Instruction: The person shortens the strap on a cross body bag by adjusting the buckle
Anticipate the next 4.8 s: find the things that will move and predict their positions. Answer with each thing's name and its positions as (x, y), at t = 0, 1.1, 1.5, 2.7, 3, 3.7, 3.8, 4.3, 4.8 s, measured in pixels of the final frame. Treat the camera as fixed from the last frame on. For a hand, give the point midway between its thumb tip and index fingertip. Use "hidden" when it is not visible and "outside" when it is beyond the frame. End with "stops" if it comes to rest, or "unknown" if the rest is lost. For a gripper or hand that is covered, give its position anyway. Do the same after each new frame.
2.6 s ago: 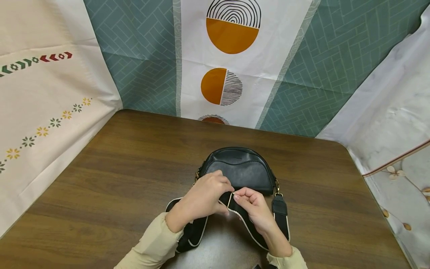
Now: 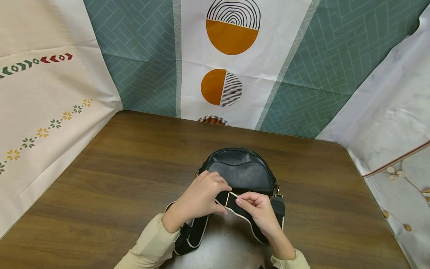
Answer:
left hand: (228, 204) (227, 204) (230, 207) (228, 204) (229, 205) (232, 208) (233, 210) (236, 204) (240, 199)

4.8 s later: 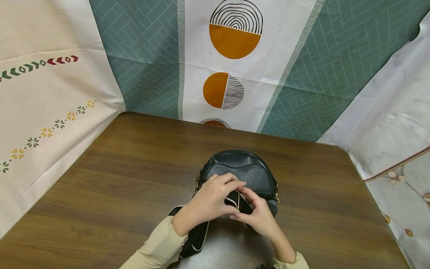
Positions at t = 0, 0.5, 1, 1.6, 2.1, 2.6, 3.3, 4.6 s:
left hand: (241, 201) (233, 190) (224, 187) (223, 201) (225, 202) (224, 205) (218, 198) (172, 182)
right hand: (230, 202) (234, 203) (239, 202) (242, 201) (243, 200) (243, 200) (244, 201) (267, 201)

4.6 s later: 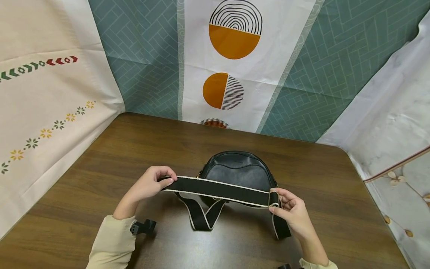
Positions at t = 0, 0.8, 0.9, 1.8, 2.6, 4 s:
left hand: (172, 182) (169, 180) (171, 179) (186, 179) (220, 187) (247, 204)
right hand: (268, 201) (269, 204) (269, 203) (262, 199) (258, 198) (257, 208)

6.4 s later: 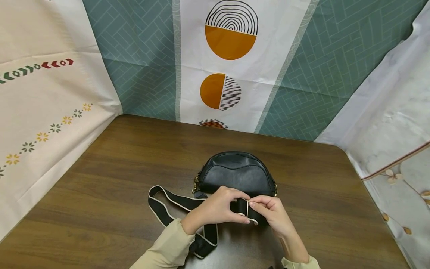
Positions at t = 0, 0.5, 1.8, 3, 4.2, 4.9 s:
left hand: (249, 212) (246, 209) (245, 212) (241, 213) stops
right hand: (247, 205) (251, 210) (247, 208) (246, 210) (247, 210) (238, 209)

